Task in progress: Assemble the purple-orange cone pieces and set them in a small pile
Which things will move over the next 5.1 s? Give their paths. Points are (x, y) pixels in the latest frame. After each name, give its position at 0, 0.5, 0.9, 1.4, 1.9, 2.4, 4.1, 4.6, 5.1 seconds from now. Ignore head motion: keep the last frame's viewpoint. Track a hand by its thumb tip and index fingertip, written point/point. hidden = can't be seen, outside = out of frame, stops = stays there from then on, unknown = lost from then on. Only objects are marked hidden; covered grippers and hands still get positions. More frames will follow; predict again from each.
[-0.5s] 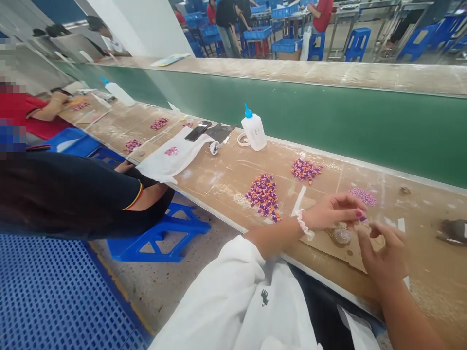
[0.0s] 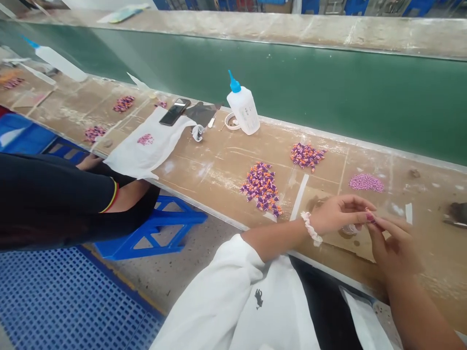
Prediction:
purple-orange cone piece: (370, 216) (345, 184) (342, 184) (343, 185) (348, 192) (361, 208) (366, 198) (347, 183) (352, 191)
left hand: (376, 218)/(374, 211) (347, 182)/(340, 173) (344, 182)/(341, 179) (342, 182)/(342, 179) (352, 188)/(350, 186) (370, 212)/(368, 210) (361, 196)/(367, 204) (354, 186)/(352, 180) (355, 191)/(350, 189)
right hand: (365, 222)/(370, 220) (362, 196)/(357, 192) (361, 196)/(355, 192) (360, 194)/(359, 195) (360, 192)/(360, 194) (366, 209)/(369, 208) (366, 218)/(381, 209) (353, 227)/(354, 225) (355, 226)/(356, 225)

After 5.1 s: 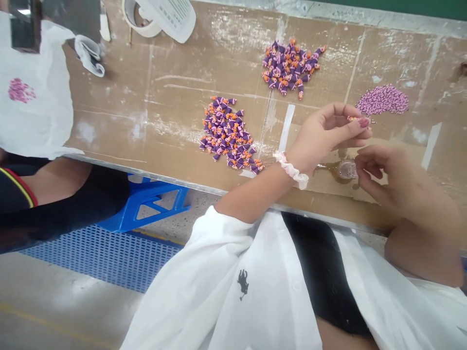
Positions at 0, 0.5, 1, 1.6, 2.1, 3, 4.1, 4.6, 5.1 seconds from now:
purple-orange cone piece: (364, 122) (379, 142) (387, 155) (386, 162) (397, 160) hidden hidden hidden hidden
thin wooden toothpick: hidden (390, 149) (394, 156) hidden hidden hidden (375, 141) hidden hidden
left hand: (369, 120)/(360, 119) (387, 139)/(379, 134) (401, 152)/(383, 147) (391, 158)/(382, 154) (399, 159)/(392, 150) (302, 65)/(297, 51) (238, 118)/(239, 117) (247, 108)/(245, 108) (256, 101)/(248, 102)
right hand: (357, 173)/(359, 171) (396, 159)/(429, 150) (384, 165)/(406, 163) (381, 171)/(397, 173) (402, 162)/(433, 156) (408, 137)/(405, 135) (379, 144)/(376, 142) (382, 128)/(375, 123) (372, 125)/(369, 127)

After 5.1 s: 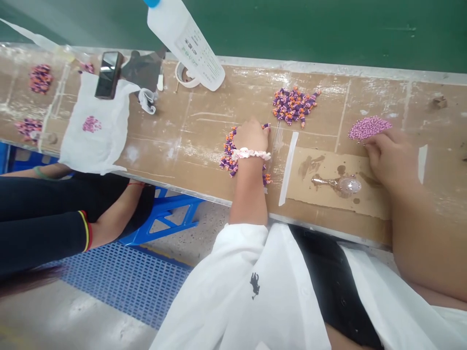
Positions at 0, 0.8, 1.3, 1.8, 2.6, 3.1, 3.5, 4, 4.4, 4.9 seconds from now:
purple-orange cone piece: hidden hidden (343, 150) (369, 169) (374, 165) (373, 167) (369, 169) (368, 164) (374, 167) (377, 164)
left hand: (267, 129)/(260, 130) (272, 124)/(271, 119) (348, 141)/(351, 144) (383, 175)/(373, 175) (383, 182)/(376, 178) (380, 183)/(377, 180) (385, 180)/(371, 180) (384, 175)/(367, 177) (384, 179)/(369, 180) (372, 186)/(375, 184)
right hand: (366, 145)/(364, 147) (395, 142)/(396, 138) (401, 155)/(404, 156) (379, 170)/(382, 169) (371, 185)/(403, 171) (373, 183)/(397, 173) (372, 181)/(396, 167) (370, 178)/(382, 172) (370, 181)/(399, 174) (367, 185)/(392, 170)

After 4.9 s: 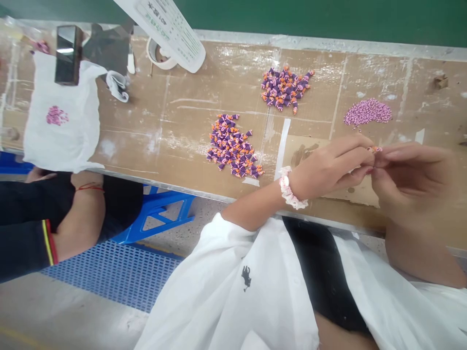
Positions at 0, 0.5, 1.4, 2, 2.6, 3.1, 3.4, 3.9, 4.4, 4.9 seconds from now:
purple-orange cone piece: (374, 151) (374, 150) (333, 120) (352, 140) (368, 162) (361, 165) (360, 159) hidden hidden hidden
purple-orange cone piece: hidden hidden hidden hidden hidden hidden hidden hidden (335, 129) (355, 151)
thin wooden toothpick: hidden hidden (344, 171) (360, 166) (376, 165) (369, 170) (369, 164) hidden hidden hidden
left hand: (368, 175)/(370, 172) (374, 171)/(371, 174) (346, 123)/(344, 118) (359, 133)/(350, 143) (380, 157)/(364, 164) (380, 162)/(357, 167) (378, 157)/(356, 161) (304, 93)/(301, 73) (339, 129)/(340, 127) (372, 151)/(356, 155)
right hand: (363, 175)/(391, 157) (359, 181)/(395, 153) (348, 181)/(347, 180) (363, 174)/(373, 170) (368, 171)/(387, 175) (361, 179)/(381, 176) (363, 172)/(380, 165) (361, 136)/(362, 132) (360, 133)/(363, 137) (358, 154)/(362, 153)

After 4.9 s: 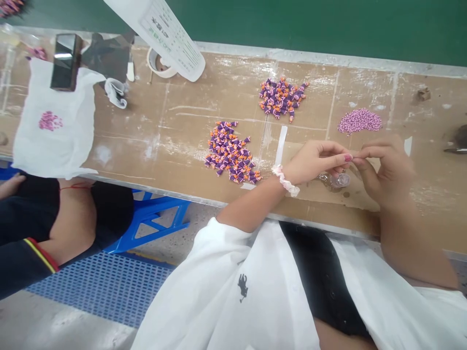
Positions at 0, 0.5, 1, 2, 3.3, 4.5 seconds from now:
purple-orange cone piece: (349, 157) (354, 161) (361, 168) hidden (326, 138) (362, 173)
left hand: (364, 158)/(350, 161) (368, 159)/(352, 166) (365, 170)/(358, 173) (262, 135)/(253, 120) (338, 142)/(331, 142) (371, 169)/(352, 174)
right hand: (352, 160)/(355, 160) (350, 169)/(365, 157) (362, 168)/(378, 165) (355, 172)/(362, 145) (342, 184)/(332, 170) (360, 183)/(373, 185)

